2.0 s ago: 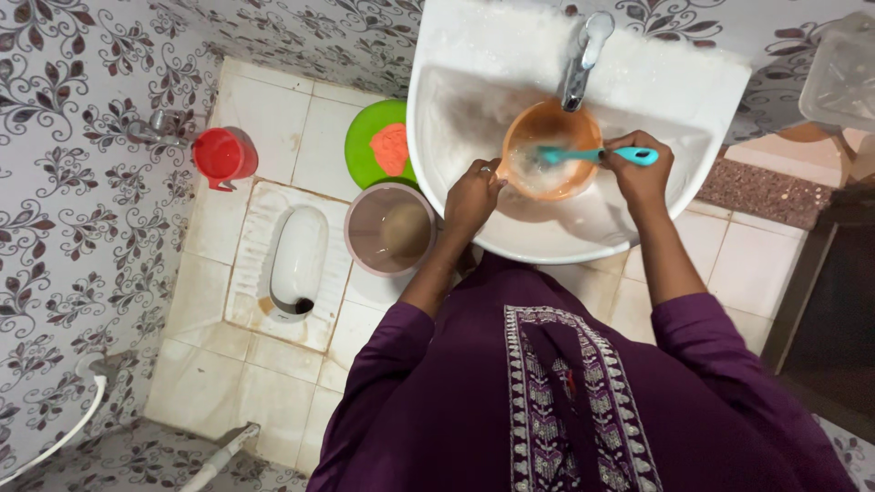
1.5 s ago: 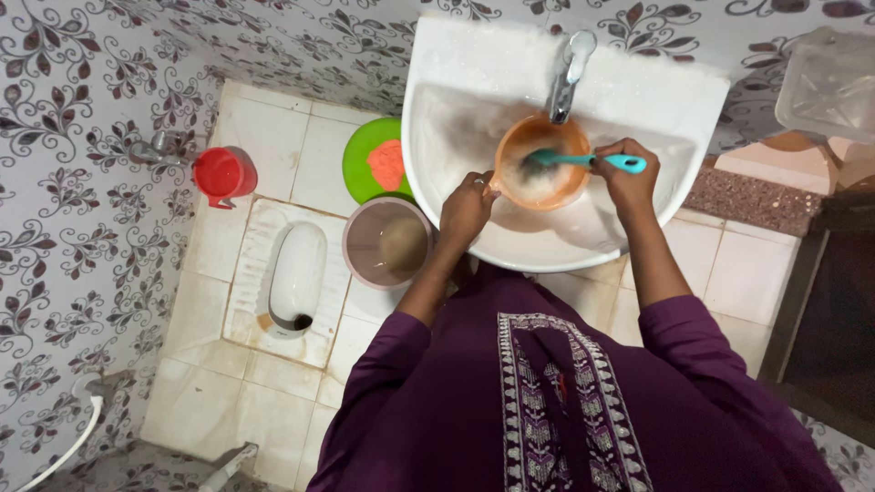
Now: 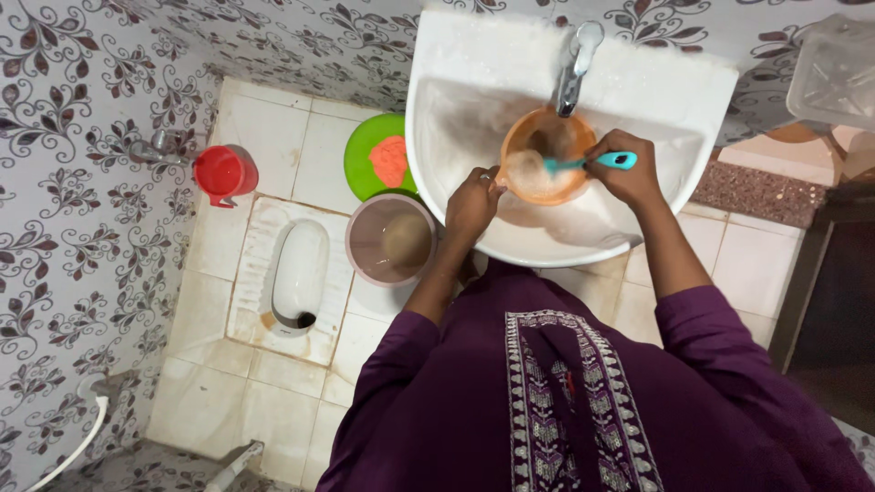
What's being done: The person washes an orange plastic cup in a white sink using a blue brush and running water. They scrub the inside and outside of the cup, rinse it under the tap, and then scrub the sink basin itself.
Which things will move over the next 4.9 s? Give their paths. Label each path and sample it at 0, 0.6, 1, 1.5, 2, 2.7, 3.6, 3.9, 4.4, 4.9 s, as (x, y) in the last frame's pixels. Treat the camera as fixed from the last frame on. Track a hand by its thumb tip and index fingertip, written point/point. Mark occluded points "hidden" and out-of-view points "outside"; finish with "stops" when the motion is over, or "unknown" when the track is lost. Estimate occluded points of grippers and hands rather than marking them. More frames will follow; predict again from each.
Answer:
turquoise scrub brush: (584, 164) (578, 159) (581, 155) (579, 153) (558, 168) (570, 174) (567, 157) stops
right hand: (593, 161)/(595, 156) (587, 160)/(589, 153) (584, 162)/(589, 154) (580, 164)/(586, 156) (563, 179)/(565, 163) (572, 174)/(578, 162) (573, 164)/(578, 154) stops

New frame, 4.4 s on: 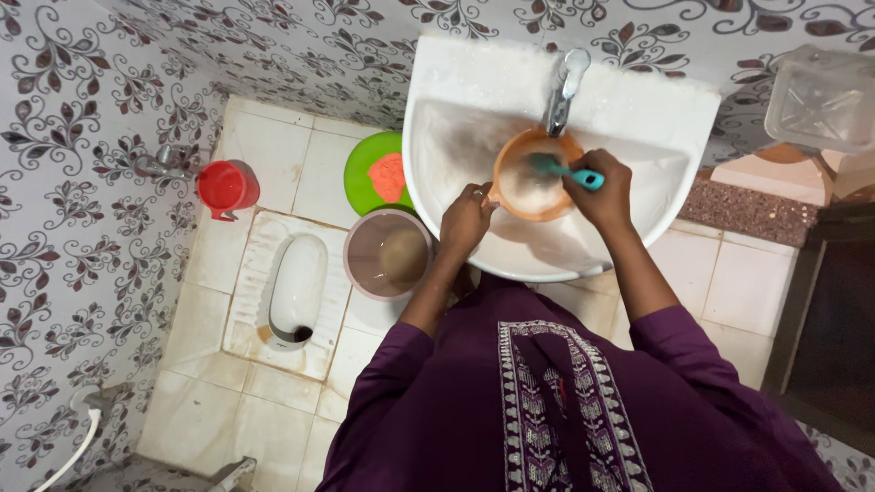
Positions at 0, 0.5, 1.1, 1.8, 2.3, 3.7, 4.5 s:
turquoise scrub brush: (563, 172) (567, 173) (558, 186) (568, 169) (565, 169) (596, 185) (604, 191)
right hand: (564, 180)/(573, 169) (568, 180)/(576, 170) (563, 186)/(570, 175) (568, 176)/(576, 167) (564, 179)/(574, 171) (618, 178)/(623, 173) (646, 175)/(653, 174)

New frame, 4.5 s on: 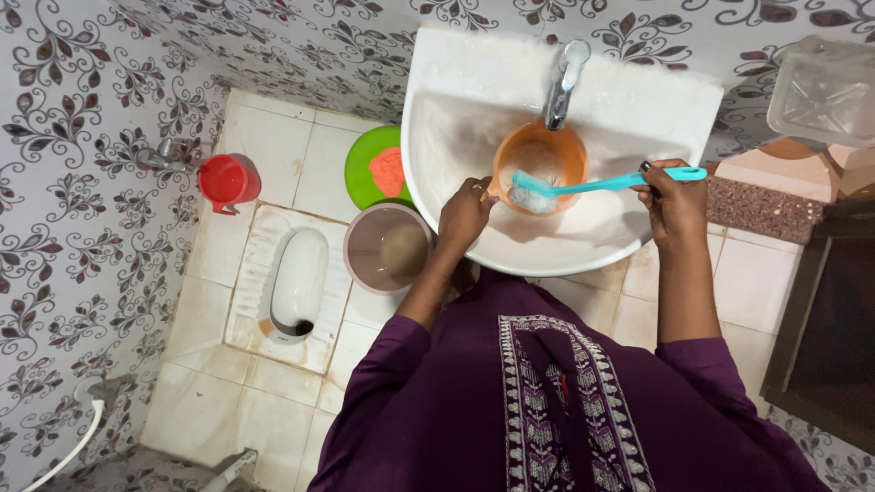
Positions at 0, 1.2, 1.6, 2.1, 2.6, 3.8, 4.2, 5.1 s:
turquoise scrub brush: (604, 184) (572, 103) (609, 187) (591, 173) (609, 187) (617, 186) (582, 166) (610, 156)
right hand: (647, 168)/(654, 166) (591, 135)/(603, 122) (635, 205)/(643, 199) (623, 169)/(630, 163) (665, 174)/(670, 175) (658, 195)/(668, 189) (612, 168)/(618, 164) (695, 127)/(680, 138)

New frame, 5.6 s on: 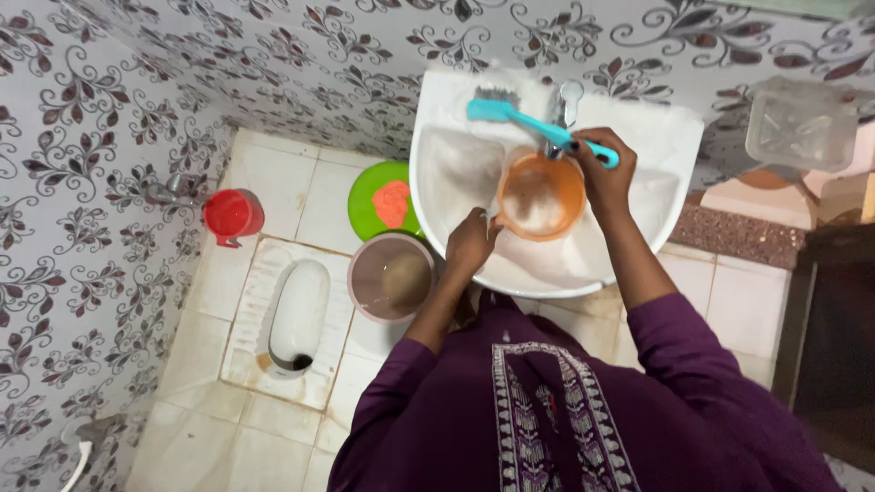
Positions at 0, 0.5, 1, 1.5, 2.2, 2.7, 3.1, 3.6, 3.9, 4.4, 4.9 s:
turquoise scrub brush: (541, 128) (598, 176) (583, 198) (581, 221) (591, 223) (660, 160) (652, 169) (592, 205) (563, 198) (580, 194) (587, 218)
right hand: (577, 140)/(576, 135) (653, 185)/(645, 186) (612, 215)/(612, 211) (618, 210)/(607, 216) (660, 218)/(640, 225) (708, 195)/(703, 187) (693, 214)/(690, 207) (626, 218)/(625, 217) (592, 194)/(591, 193) (600, 192)/(604, 189) (634, 192)/(636, 209)

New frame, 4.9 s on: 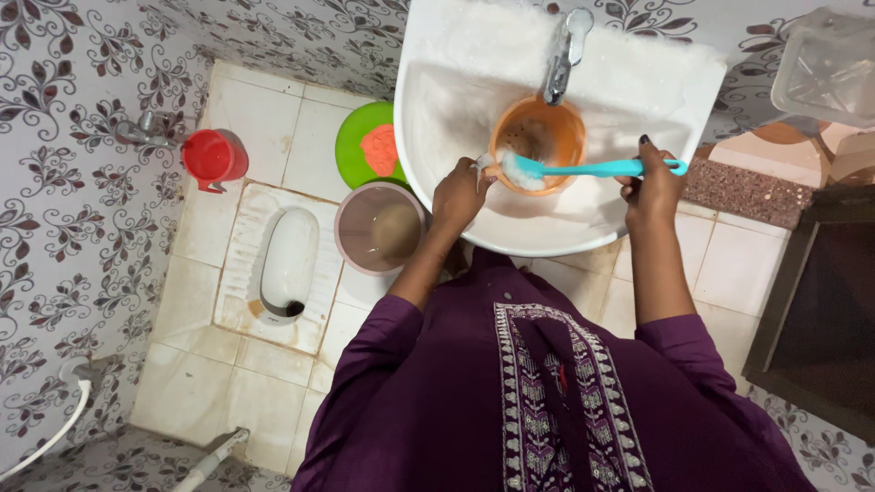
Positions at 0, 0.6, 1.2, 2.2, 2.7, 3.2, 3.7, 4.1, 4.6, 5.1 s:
turquoise scrub brush: (591, 169) (532, 48) (536, 59) (571, 155) (581, 144) (589, 168) (561, 58) (516, 109) (618, 146) (637, 122)
orange plastic mug: (537, 145) (534, 150) (536, 146) (540, 144) (537, 147) (537, 147) (540, 147) (543, 147) (556, 155) (556, 155)
left hand: (493, 177)/(478, 174) (491, 178)/(477, 175) (493, 178)/(474, 170) (497, 177)/(477, 171) (494, 179)/(475, 173) (493, 180)/(474, 171) (486, 175)/(475, 164) (510, 181)/(495, 146) (609, 184)/(641, 164) (626, 173)/(636, 146)
right hand: (645, 141)/(645, 160) (588, 80)/(593, 76) (580, 89)/(577, 86) (611, 146)/(606, 148) (615, 131)/(612, 136) (658, 141)/(636, 156) (623, 95)/(615, 83) (561, 162)/(558, 151) (648, 198)/(650, 189) (621, 153)/(629, 152)

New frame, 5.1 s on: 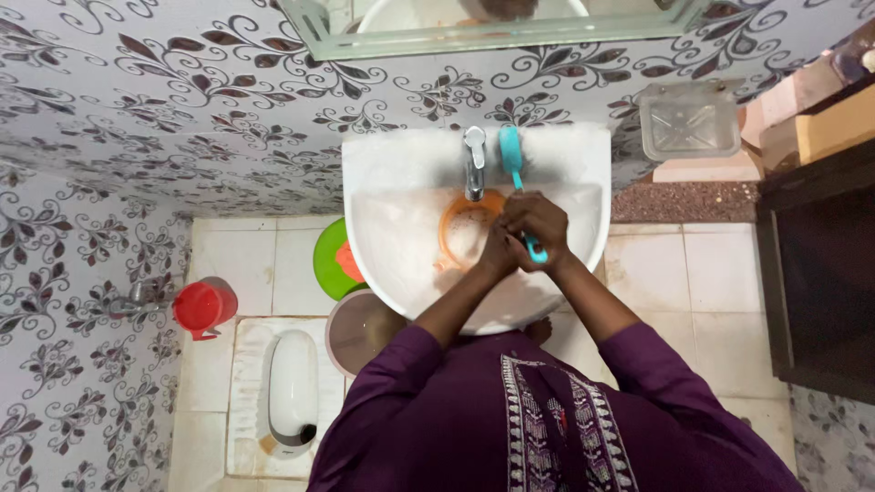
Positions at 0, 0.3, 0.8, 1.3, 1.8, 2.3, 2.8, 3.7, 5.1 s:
turquoise scrub brush: (520, 191) (526, 201) (566, 185) (598, 164) (615, 184) (583, 211) (544, 197) (472, 241) (406, 202)
left hand: (537, 228)/(535, 204) (544, 238)/(542, 219) (582, 235)/(583, 214) (616, 218)/(614, 189) (633, 224)/(631, 208) (602, 248)/(604, 224) (575, 230)/(571, 209) (508, 272)/(503, 259) (439, 216)/(434, 199)
right hand: (507, 227)/(513, 224) (511, 248)/(519, 241) (561, 222)/(564, 213) (608, 204)/(607, 195) (626, 235)/(621, 231) (603, 255)/(596, 246) (560, 248)/(557, 238) (445, 275)/(457, 273) (385, 223)/(387, 220)

